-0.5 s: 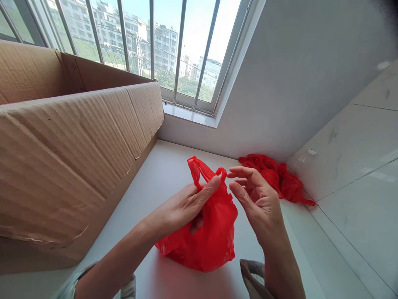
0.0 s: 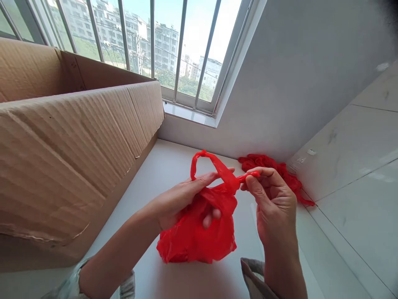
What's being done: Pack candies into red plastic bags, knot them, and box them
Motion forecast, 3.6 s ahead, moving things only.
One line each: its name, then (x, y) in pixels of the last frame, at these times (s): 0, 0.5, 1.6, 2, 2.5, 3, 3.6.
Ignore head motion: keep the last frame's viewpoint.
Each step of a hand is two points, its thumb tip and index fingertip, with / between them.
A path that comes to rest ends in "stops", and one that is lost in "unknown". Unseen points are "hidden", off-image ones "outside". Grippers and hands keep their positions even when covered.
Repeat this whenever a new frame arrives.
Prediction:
red plastic bag of candies: (200, 228) (202, 228) (200, 233) (199, 222) (210, 206) (214, 198) (209, 200)
left hand: (222, 177)/(231, 189) (220, 177)/(208, 196) (203, 185)/(207, 196) (208, 168)/(197, 190) (187, 194)/(176, 204) (191, 184)/(173, 200) (188, 190)/(170, 205)
right hand: (246, 178)/(247, 178) (247, 179)/(253, 182) (210, 192)/(202, 182) (223, 187)/(216, 196) (241, 192)/(238, 198) (248, 184)/(243, 187) (243, 187)/(239, 192)

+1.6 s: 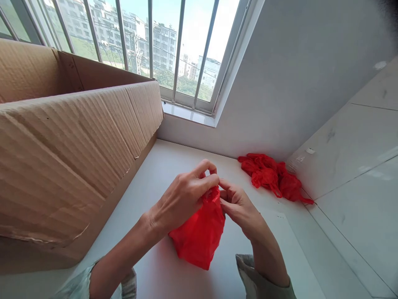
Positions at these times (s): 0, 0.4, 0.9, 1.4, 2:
red plastic bag of candies: (200, 233) (199, 222) (210, 206) (214, 197) (209, 199)
left hand: (203, 185)/(206, 196) (207, 168)/(197, 190) (187, 194)/(176, 204) (191, 184)/(173, 200) (187, 189)/(170, 205)
right hand: (210, 192)/(202, 181) (223, 187)/(216, 195) (241, 191)/(237, 197) (248, 183)/(243, 186) (243, 186)/(239, 191)

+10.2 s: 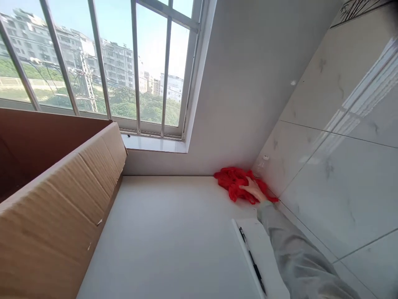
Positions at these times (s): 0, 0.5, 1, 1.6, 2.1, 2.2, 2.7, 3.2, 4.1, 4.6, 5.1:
red plastic bag of candies: (241, 190) (242, 190) (182, 249) (183, 262) (183, 267) (187, 267) (185, 266) (187, 270) (195, 266) (189, 286) (194, 279)
right hand: (241, 185)/(245, 180) (240, 183)/(242, 180) (194, 231)/(193, 227) (195, 251)/(197, 257) (206, 263)/(202, 231) (198, 272)/(191, 239) (217, 243)/(218, 239) (204, 264)/(205, 249) (243, 225)/(241, 228) (205, 263)/(199, 266) (201, 297)/outside

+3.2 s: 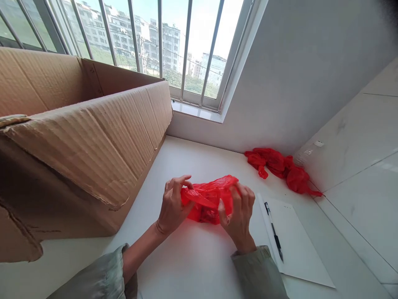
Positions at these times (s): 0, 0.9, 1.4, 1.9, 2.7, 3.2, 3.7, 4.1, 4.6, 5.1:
red plastic bag of candies: (208, 200) (214, 203) (209, 205) (212, 211) (211, 202) (217, 210) stops
left hand: (191, 193)/(193, 179) (179, 190)/(182, 179) (191, 201)/(201, 203) (202, 203)/(198, 213) (198, 202)/(188, 214) (200, 214)/(215, 206) (210, 218)/(206, 212) (207, 215)/(216, 207) (206, 214)/(208, 206) (206, 220)/(210, 209)
right hand: (223, 200)/(226, 187) (267, 189)/(264, 192) (226, 191)/(220, 193) (217, 221)/(232, 229) (221, 209)/(237, 212) (227, 216)/(233, 219) (229, 218)/(232, 212) (223, 211)/(219, 209) (224, 215)/(219, 208) (225, 208)/(222, 209)

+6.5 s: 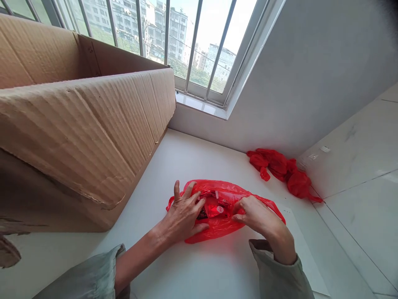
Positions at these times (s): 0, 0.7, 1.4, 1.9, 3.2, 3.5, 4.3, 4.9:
red plastic bag of candies: (216, 211) (214, 210) (212, 209) (216, 199) (225, 178) (221, 182) (218, 186) (210, 165)
left hand: (210, 224)/(206, 203) (203, 217)/(204, 203) (180, 208)/(191, 186) (181, 171)/(184, 176) (200, 113)/(187, 118) (204, 163)/(180, 133) (211, 163)/(204, 160) (197, 123)/(186, 139)
right hand: (239, 217)/(240, 223) (225, 202)/(216, 201) (251, 204)/(246, 183) (267, 173)/(265, 154) (297, 148)/(296, 144) (289, 150)/(292, 141) (251, 163)/(245, 165) (241, 147)/(236, 151)

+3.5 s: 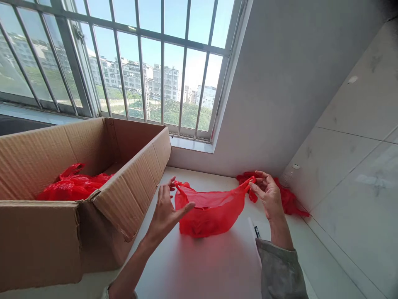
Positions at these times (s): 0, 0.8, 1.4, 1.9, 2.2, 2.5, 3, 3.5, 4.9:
red plastic bag of candies: (207, 212) (208, 215) (200, 199) (203, 199) (203, 201) (203, 204) (199, 208) (195, 204) (200, 202)
left hand: (193, 200)/(177, 180) (200, 198)/(196, 196) (188, 171)/(182, 181) (197, 179)/(196, 181) (203, 185)/(200, 184) (210, 202)/(209, 198) (207, 186)/(203, 199) (207, 191)/(207, 193) (197, 183)/(193, 191)
right hand: (250, 182)/(255, 173) (232, 193)/(229, 194) (223, 180)/(221, 184) (217, 181)/(217, 187) (208, 186)/(205, 186) (206, 195)/(198, 189) (209, 183)/(205, 180) (207, 206)/(204, 212) (209, 184)/(205, 184)

